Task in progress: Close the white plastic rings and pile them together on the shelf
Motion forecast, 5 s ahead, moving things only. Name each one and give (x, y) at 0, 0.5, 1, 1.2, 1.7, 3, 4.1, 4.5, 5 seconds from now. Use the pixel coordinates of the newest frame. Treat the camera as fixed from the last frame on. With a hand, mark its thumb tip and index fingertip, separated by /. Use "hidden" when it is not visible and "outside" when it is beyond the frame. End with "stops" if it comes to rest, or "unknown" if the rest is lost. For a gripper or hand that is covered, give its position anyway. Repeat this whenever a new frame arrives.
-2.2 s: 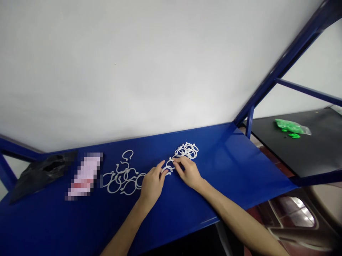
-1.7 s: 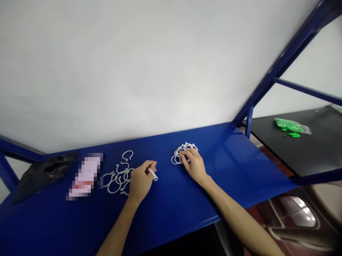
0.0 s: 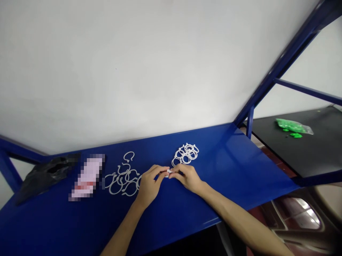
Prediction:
white plastic ring: (168, 174) (169, 176) (186, 156) (187, 156) hidden hidden hidden hidden hidden
white plastic ring: (129, 157) (129, 157) (129, 157) (131, 159) (158, 165) (169, 170) (184, 168) (185, 169) hidden
white plastic ring: hidden (142, 182) (142, 182) (142, 182) (142, 182) (142, 182) (158, 173) (150, 172) (147, 166)
left hand: (166, 171)/(169, 169) (167, 173)/(172, 174) (138, 161)/(135, 153) (138, 162)/(135, 158) (157, 168)/(160, 162) (167, 171)/(168, 163) (153, 168)/(152, 172) (146, 168)/(144, 171) (142, 164)/(139, 168)
right hand: (170, 177)/(171, 175) (172, 177)/(170, 180) (186, 155)/(183, 154) (185, 156)/(182, 154) (176, 167)/(172, 159) (175, 171)/(169, 169) (180, 163)/(176, 161) (187, 156)/(176, 160) (205, 146)/(177, 148)

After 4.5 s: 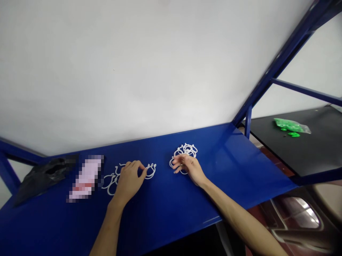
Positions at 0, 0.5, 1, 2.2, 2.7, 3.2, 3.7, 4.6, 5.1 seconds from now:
white plastic ring: (150, 171) (152, 170) (154, 173) (165, 171) (173, 159) (167, 170) (167, 174) (176, 163) hidden
white plastic ring: (149, 172) (146, 166) (151, 168) (161, 170) (146, 171) (145, 172) (144, 172) (156, 169) (167, 171)
left hand: (145, 168)/(143, 171) (141, 164)/(138, 168) (146, 165)/(144, 168) (157, 169)/(156, 173) (147, 164)/(148, 160) (163, 167)/(162, 163) (164, 170)/(165, 169) (151, 166)/(149, 170) (163, 170)/(161, 179)
right hand: (185, 156)/(175, 160) (204, 145)/(176, 148) (200, 146)/(177, 149) (168, 176)/(164, 165) (177, 161)/(176, 153) (170, 172)/(166, 165) (171, 174)/(162, 171) (175, 165)/(173, 159) (170, 170)/(169, 169)

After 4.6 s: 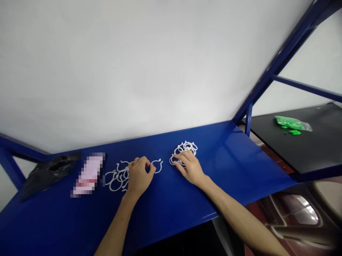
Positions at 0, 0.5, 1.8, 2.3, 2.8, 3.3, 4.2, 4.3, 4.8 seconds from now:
white plastic ring: (156, 166) (167, 168) (181, 158) hidden hidden hidden hidden hidden hidden
white plastic ring: hidden (131, 172) (137, 171) (163, 171) (167, 171) (185, 156) hidden hidden hidden
white plastic ring: hidden hidden hidden (133, 168) (133, 168) (135, 167) (156, 167) (161, 169) (168, 170)
white plastic ring: hidden hidden hidden (131, 177) (131, 177) (140, 176) (155, 175) (160, 177) (160, 170)
left hand: (151, 164)/(150, 168) (163, 167)/(161, 176) (137, 166)/(140, 167) (160, 166)/(157, 171) (164, 170)/(166, 173) (135, 166)/(142, 157) (153, 163)/(152, 160) (158, 165)/(156, 162) (164, 174)/(164, 160)
right hand: (175, 162)/(173, 157) (170, 167)/(169, 166) (179, 155)/(177, 153) (167, 174)/(166, 167) (172, 172)/(166, 174) (183, 153)/(181, 151) (167, 172)/(165, 164) (165, 175)/(164, 166) (171, 168)/(167, 166)

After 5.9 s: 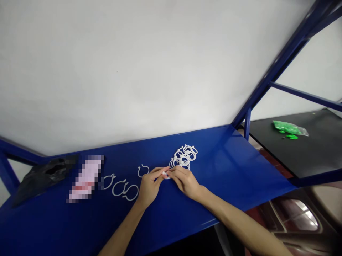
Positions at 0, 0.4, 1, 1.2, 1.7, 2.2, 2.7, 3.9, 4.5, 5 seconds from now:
white plastic ring: (167, 174) (179, 160) hidden hidden hidden hidden hidden hidden hidden hidden
white plastic ring: (144, 171) (144, 171) (144, 171) (145, 172) (148, 167) (167, 173) (169, 174) (190, 153) hidden hidden
white plastic ring: (131, 193) (131, 193) (131, 193) (131, 193) (131, 193) (131, 193) (131, 193) (141, 181) (164, 177) (166, 172)
left hand: (166, 172)/(170, 169) (155, 167)/(158, 157) (142, 167)/(141, 160) (142, 167)/(139, 165) (145, 164)/(144, 163) (164, 170)/(163, 168) (167, 171)/(168, 167) (142, 173)/(142, 176) (163, 169)/(162, 175) (165, 170)/(167, 170)
right hand: (172, 176)/(167, 176) (179, 161)/(175, 160) (192, 158)/(189, 158) (194, 159)/(190, 157) (196, 158)/(190, 154) (171, 173)/(168, 170) (173, 172)/(168, 173) (195, 153)/(192, 150) (170, 179)/(165, 177) (172, 174)/(169, 173)

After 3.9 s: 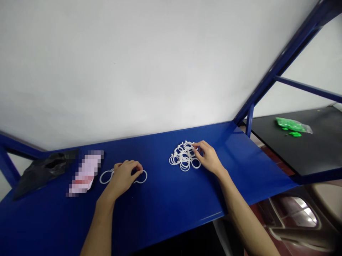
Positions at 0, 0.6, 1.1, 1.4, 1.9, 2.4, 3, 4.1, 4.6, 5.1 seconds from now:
white plastic ring: (141, 176) (164, 173) (166, 168) (165, 170) (196, 155) hidden hidden hidden hidden hidden
white plastic ring: (118, 183) (118, 183) (118, 183) (118, 183) (127, 183) (135, 183) (159, 165) (191, 152) hidden hidden
white plastic ring: (106, 177) (106, 177) (106, 177) (106, 177) (106, 177) (106, 177) (106, 177) hidden (123, 167) (160, 167)
left hand: (142, 169)/(142, 171) (163, 165)/(161, 170) (164, 166)/(166, 166) (164, 166)/(167, 166) (126, 179)/(132, 173) (137, 174)/(135, 169) (155, 159)/(154, 158) (118, 161)/(121, 155) (126, 167)/(127, 162) (156, 164)/(158, 157)
right hand: (195, 149)/(192, 147) (170, 175)/(164, 173) (171, 170)/(169, 168) (170, 173)/(167, 173) (199, 152)/(198, 150) (198, 152)/(196, 152) (161, 166)/(161, 157) (190, 149)/(188, 150) (191, 152)/(190, 150) (174, 166)/(172, 160)

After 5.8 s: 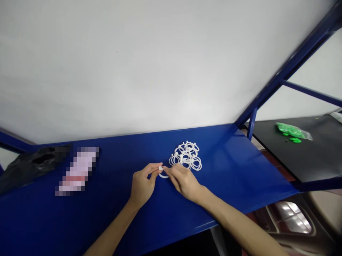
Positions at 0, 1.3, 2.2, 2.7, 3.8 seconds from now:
left hand: (159, 168)/(162, 165) (145, 160)/(135, 152) (144, 168)/(135, 156) unknown
right hand: (170, 175)/(163, 173) (202, 144)/(208, 138) (200, 156)/(207, 146) (201, 164)/(208, 151) (201, 161)/(207, 148)

